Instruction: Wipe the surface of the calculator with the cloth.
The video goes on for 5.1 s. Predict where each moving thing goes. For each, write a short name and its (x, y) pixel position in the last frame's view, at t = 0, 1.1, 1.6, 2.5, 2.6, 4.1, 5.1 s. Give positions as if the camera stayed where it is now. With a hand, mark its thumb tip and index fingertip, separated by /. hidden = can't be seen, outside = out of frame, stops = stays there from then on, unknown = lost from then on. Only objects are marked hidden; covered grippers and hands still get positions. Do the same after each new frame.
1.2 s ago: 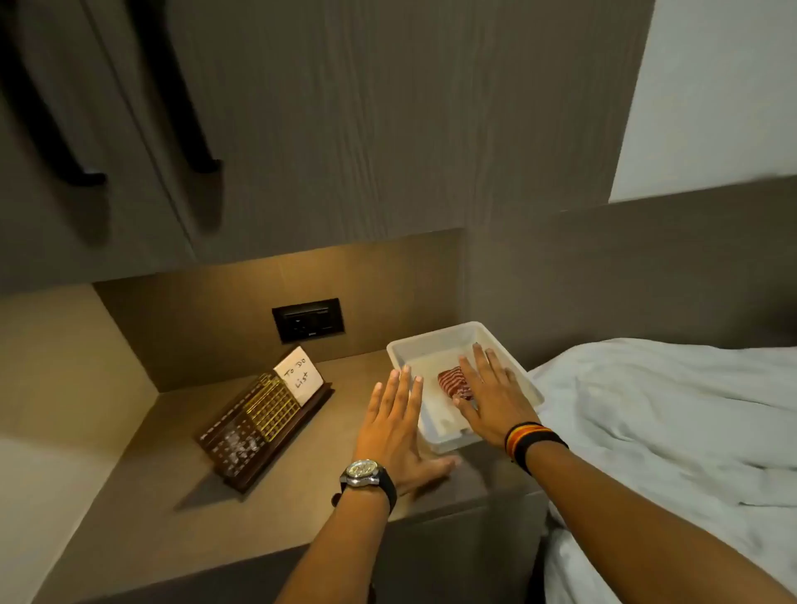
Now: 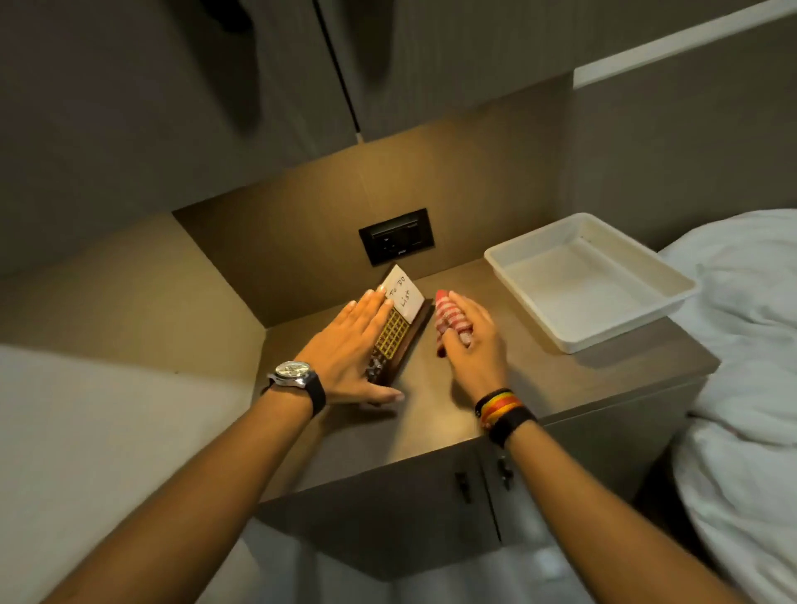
red and white striped cloth: (452, 320) (354, 376) (367, 353) (358, 365) (361, 377) (369, 374) (376, 375)
brown wooden calculator-like desk calendar with to-do note: (395, 330) (379, 330) (380, 328) (381, 329) (382, 328) (387, 327) (393, 327)
left hand: (406, 394)/(388, 294) (363, 391)/(354, 300) (366, 395)/(354, 298) (372, 391)/(355, 300) (372, 393)/(356, 300) (382, 392)/(358, 298) (386, 390)/(370, 306)
right hand: (448, 325)/(450, 293) (362, 388)/(360, 349) (374, 371)/(374, 335) (366, 391)/(362, 351) (372, 396)/(365, 356) (381, 387)/(374, 349) (381, 396)/(378, 357)

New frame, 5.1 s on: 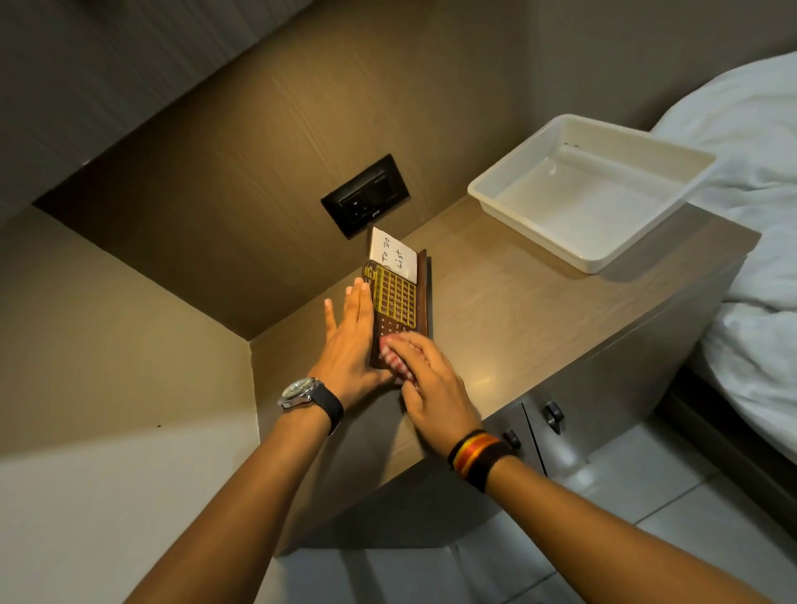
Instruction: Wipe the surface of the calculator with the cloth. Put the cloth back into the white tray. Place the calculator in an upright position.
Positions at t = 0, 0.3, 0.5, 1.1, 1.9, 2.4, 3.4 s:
red and white striped cloth: (395, 357) (395, 348) (396, 332) (433, 361) (563, 199) (582, 190) (582, 190)
brown wooden calculator-like desk calendar with to-do note: (396, 299) (395, 300) (396, 295) (395, 300) (411, 289) (411, 289) (417, 280)
left hand: (409, 371)/(363, 282) (409, 371)/(364, 284) (408, 370)/(366, 282) (410, 376)/(364, 278) (646, 262)/(543, 206) (585, 237)/(495, 234) (340, 317)/(346, 324)
right hand: (406, 379)/(390, 337) (406, 371)/(389, 329) (410, 350)/(393, 310) (441, 367)/(420, 335) (565, 217)/(551, 193) (493, 209)/(479, 185) (458, 248)/(446, 242)

